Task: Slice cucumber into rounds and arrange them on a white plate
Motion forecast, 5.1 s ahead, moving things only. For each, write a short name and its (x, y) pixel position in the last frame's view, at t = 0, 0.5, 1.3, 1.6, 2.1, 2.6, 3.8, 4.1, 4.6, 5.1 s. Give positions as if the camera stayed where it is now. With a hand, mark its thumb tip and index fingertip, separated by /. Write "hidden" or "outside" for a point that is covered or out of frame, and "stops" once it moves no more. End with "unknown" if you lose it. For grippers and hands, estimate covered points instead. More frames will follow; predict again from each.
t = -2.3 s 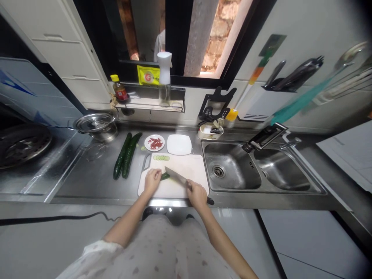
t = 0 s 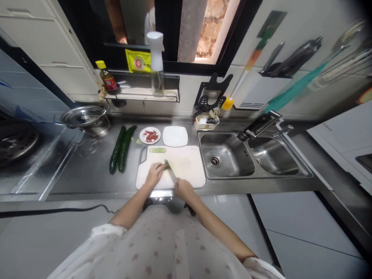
kitchen knife with black handle: (172, 174) (168, 165) stops
right hand: (178, 183)/(177, 183) (173, 176)/(172, 175) (174, 177)/(172, 177) (174, 178)/(173, 178) (173, 176)/(171, 175) (173, 177)/(172, 176) (172, 178)/(171, 176) (171, 174)/(169, 174) (172, 176)/(170, 175) (173, 178)/(171, 177)

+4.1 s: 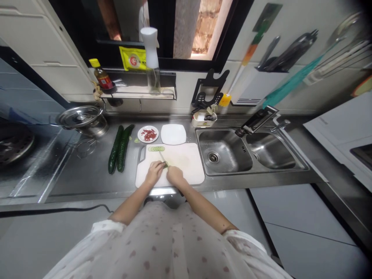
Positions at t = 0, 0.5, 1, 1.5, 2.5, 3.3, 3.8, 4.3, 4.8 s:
kitchen knife with black handle: (164, 162) (166, 164) (166, 164) (166, 165) (169, 169) (166, 163) (171, 173) (174, 178) (178, 174)
right hand: (170, 172)/(168, 171) (171, 174)/(169, 173) (172, 176)/(170, 175) (172, 174)/(170, 174) (175, 179)/(174, 179) (171, 174)/(170, 173) (178, 183)/(175, 182) (182, 190)/(179, 189) (184, 185)/(183, 185)

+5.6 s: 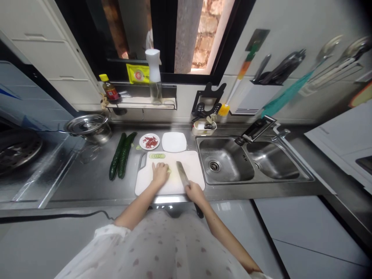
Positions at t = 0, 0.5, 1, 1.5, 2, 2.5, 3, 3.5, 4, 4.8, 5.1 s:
kitchen knife with black handle: (184, 176) (183, 173) (183, 173) (183, 173) (182, 174) (182, 173) (181, 173) (176, 172) (168, 172) (166, 171) (165, 170)
small bunch of cucumber slices: (169, 170) (162, 159) (163, 156) (164, 156) (162, 156) (162, 156) (162, 156) (162, 156) hidden hidden hidden
left hand: (168, 171)/(168, 170) (162, 159)/(162, 159) (161, 155)/(163, 154) (162, 155)/(163, 154) (157, 164)/(157, 164) (161, 170)/(162, 168) stops
right hand: (188, 185)/(186, 186) (187, 183)/(186, 184) (188, 183)/(186, 184) (188, 183)/(186, 184) (188, 182)/(186, 184) (187, 183)/(186, 183) (187, 182)/(185, 182) (181, 181)/(181, 182) (173, 180)/(173, 180) stops

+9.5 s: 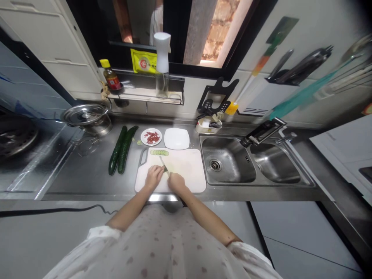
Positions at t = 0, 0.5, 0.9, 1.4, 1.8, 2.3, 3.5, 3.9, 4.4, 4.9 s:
kitchen knife with black handle: (166, 167) (165, 166) (167, 170) (164, 167) (164, 166) (170, 174) (167, 170) (171, 177) (175, 178) (178, 176)
right hand: (172, 178)/(170, 177) (171, 177)/(169, 176) (173, 181)/(171, 180) (170, 177)/(169, 176) (169, 175)/(168, 174) (176, 185)/(175, 184) (174, 182)/(172, 181) (177, 188)/(176, 187) (183, 189)/(181, 188) (187, 182)/(185, 175)

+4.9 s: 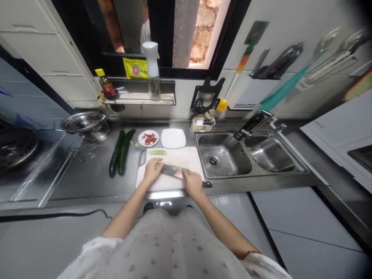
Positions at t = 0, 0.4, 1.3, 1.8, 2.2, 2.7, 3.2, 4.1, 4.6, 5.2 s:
kitchen knife with black handle: (176, 172) (180, 174) (184, 176) (183, 174) (186, 167) (183, 166) stops
short cucumber piece: hidden hidden (160, 170) (160, 170) (161, 167) (159, 168) (137, 159) (136, 162) stops
thin cucumber slice: (174, 167) (174, 167) (166, 152) (166, 152) (165, 153) (165, 153) (165, 153) (166, 153) (166, 152) (161, 161)
left hand: (162, 163)/(163, 160) (175, 168)/(174, 167) (165, 152)/(165, 152) (165, 151)/(164, 152) (165, 168)/(163, 163) (159, 172)/(159, 163) (138, 162)/(135, 155) (164, 155)/(165, 151) (166, 152)/(167, 152) (159, 161)/(159, 163)
right hand: (185, 177)/(183, 171) (185, 178)/(182, 169) (194, 184)/(192, 175) (193, 183)/(191, 175) (191, 176)/(191, 177) (188, 174)/(188, 176) stops

